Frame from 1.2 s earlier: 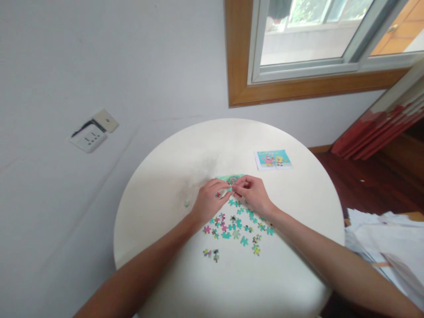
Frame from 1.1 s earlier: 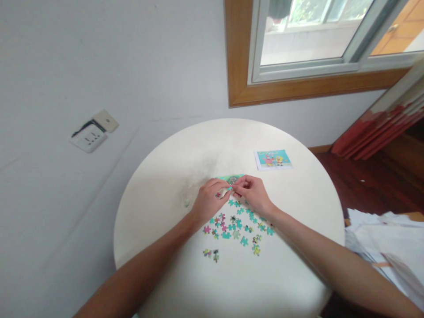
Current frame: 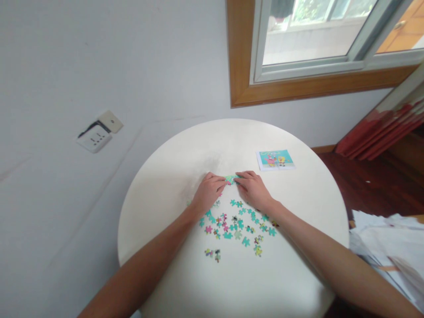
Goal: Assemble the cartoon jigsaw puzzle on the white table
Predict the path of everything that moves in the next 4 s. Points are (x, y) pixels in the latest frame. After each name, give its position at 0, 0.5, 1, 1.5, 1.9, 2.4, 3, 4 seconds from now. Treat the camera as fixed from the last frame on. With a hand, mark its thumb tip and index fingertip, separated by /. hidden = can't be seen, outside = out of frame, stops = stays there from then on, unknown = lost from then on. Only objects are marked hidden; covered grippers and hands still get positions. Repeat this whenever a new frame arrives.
left hand: (226, 185)/(231, 185) (223, 184)/(230, 180) (216, 185)/(230, 181) (211, 185)/(227, 180) (211, 186)/(227, 177) (215, 189)/(232, 184) (210, 180)/(212, 175) (217, 184)/(217, 185)
right hand: (240, 185)/(233, 182) (240, 185)/(232, 181) (240, 185)/(232, 181) (240, 184)/(233, 182) (243, 183)/(234, 178) (244, 187)/(232, 185) (256, 173)/(251, 170) (254, 203)/(250, 203)

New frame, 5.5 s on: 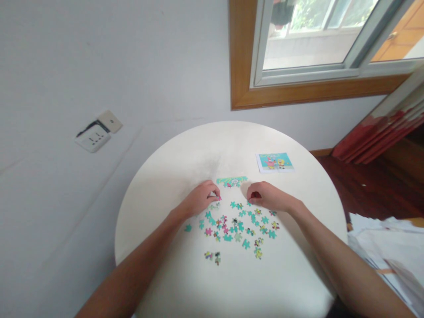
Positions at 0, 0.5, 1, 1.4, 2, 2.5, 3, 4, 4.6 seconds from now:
pink and teal puzzle piece: (218, 197) (223, 189) (227, 191) (228, 190) (227, 188) (227, 187) (228, 188) (227, 188) (228, 194)
left hand: (218, 198)/(219, 199) (224, 189)/(227, 188) (229, 189)/(226, 189) (228, 189)/(227, 189) (224, 190)/(227, 190) (225, 191)/(229, 191) (228, 193)/(231, 192) (226, 191)/(229, 191) (227, 196)/(231, 196)
right hand: (253, 201)/(251, 204) (246, 188)/(244, 191) (233, 195)/(230, 188) (233, 195)/(230, 194) (236, 187)/(235, 186) (242, 183)/(239, 185) (242, 185)/(239, 186) (243, 184)/(239, 186) (252, 192)/(249, 194)

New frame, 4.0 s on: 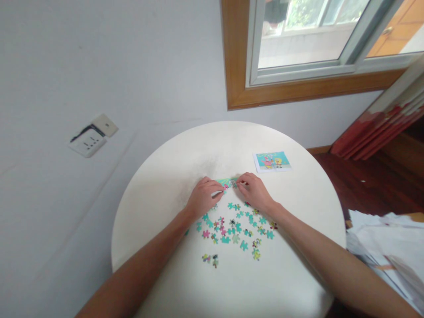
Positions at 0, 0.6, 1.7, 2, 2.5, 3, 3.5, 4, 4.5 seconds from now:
pink and teal puzzle piece: (224, 189) (226, 195) (222, 203) stops
pink puzzle piece with dark markings: (221, 220) (221, 220) (221, 220) (221, 220) (222, 218) (223, 216) (223, 216) (225, 210) (226, 191)
left hand: (223, 193)/(226, 192) (225, 197)/(228, 197) (221, 211)/(223, 209) (223, 230)/(222, 222) (224, 218)/(230, 216) (224, 218)/(223, 214) (224, 217)/(224, 222) (225, 211)/(225, 216) (227, 192)/(228, 190)
right hand: (240, 185)/(236, 187) (249, 193)/(246, 194) (251, 206)/(248, 207) (249, 205)/(249, 208) (242, 199)/(244, 201) (242, 199)/(245, 202) (242, 191)/(236, 190) (237, 194)/(228, 188) (235, 195)/(228, 188)

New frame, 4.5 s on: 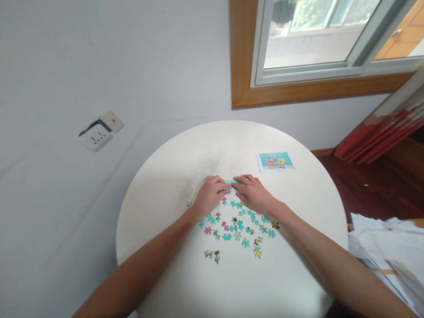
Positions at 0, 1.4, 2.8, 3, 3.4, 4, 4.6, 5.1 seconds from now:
left hand: (230, 190)/(231, 188) (216, 188)/(228, 188) (226, 206)/(225, 201) (225, 206)/(225, 202) (226, 206)/(226, 201) (226, 206)/(225, 203) (226, 203)/(228, 203) (224, 207)/(225, 205)
right hand: (238, 193)/(230, 187) (238, 193)/(228, 190) (253, 194)/(249, 197) (252, 205)/(251, 205) (255, 205)/(252, 205) (255, 200)/(254, 203) (253, 199)/(252, 202) (251, 196)/(250, 200)

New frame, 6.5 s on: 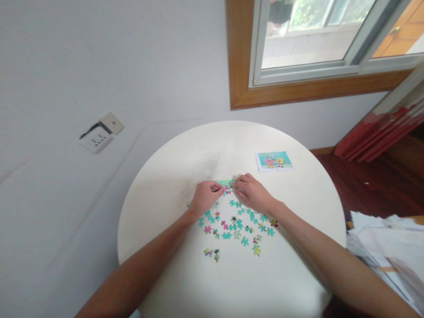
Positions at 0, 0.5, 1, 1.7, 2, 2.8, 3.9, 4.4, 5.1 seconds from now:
right hand: (236, 190)/(234, 193) (235, 191)/(232, 192) (236, 189)/(232, 191) (237, 191)/(228, 187) (237, 190)/(227, 187) (237, 191)/(227, 187) (237, 191)/(227, 186) (237, 191)/(227, 186) (239, 196)/(226, 190)

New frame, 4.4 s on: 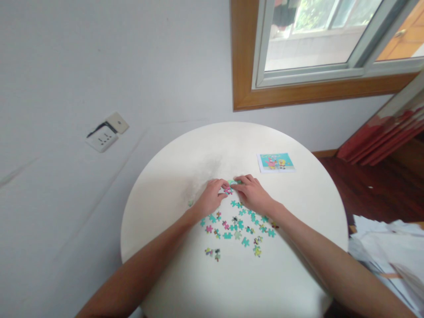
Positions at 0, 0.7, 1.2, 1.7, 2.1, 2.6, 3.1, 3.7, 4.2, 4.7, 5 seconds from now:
pink and teal puzzle piece: (227, 191) (226, 191) (228, 193) (226, 205) stops
bright pink puzzle piece: (227, 225) (227, 225) (227, 225) (227, 225) (227, 225) (225, 227) (230, 191) (231, 193) stops
left hand: (225, 194)/(229, 189) (225, 194)/(226, 191) (228, 197)/(233, 196) (227, 207)/(227, 207) (224, 227)/(226, 227) (227, 232)/(222, 231) (230, 194)/(227, 194) (230, 196)/(231, 195) (227, 198)/(231, 196) (230, 199)/(232, 201) (229, 200)/(232, 199)
right hand: (239, 192)/(228, 187) (241, 196)/(228, 191) (234, 190)/(234, 193) (241, 184)/(239, 187) (242, 185)/(239, 188) (241, 185)/(240, 188) (232, 191)/(231, 191) (233, 193)/(234, 195) (233, 196)/(232, 198) (241, 187)/(235, 185) (239, 190)/(232, 190)

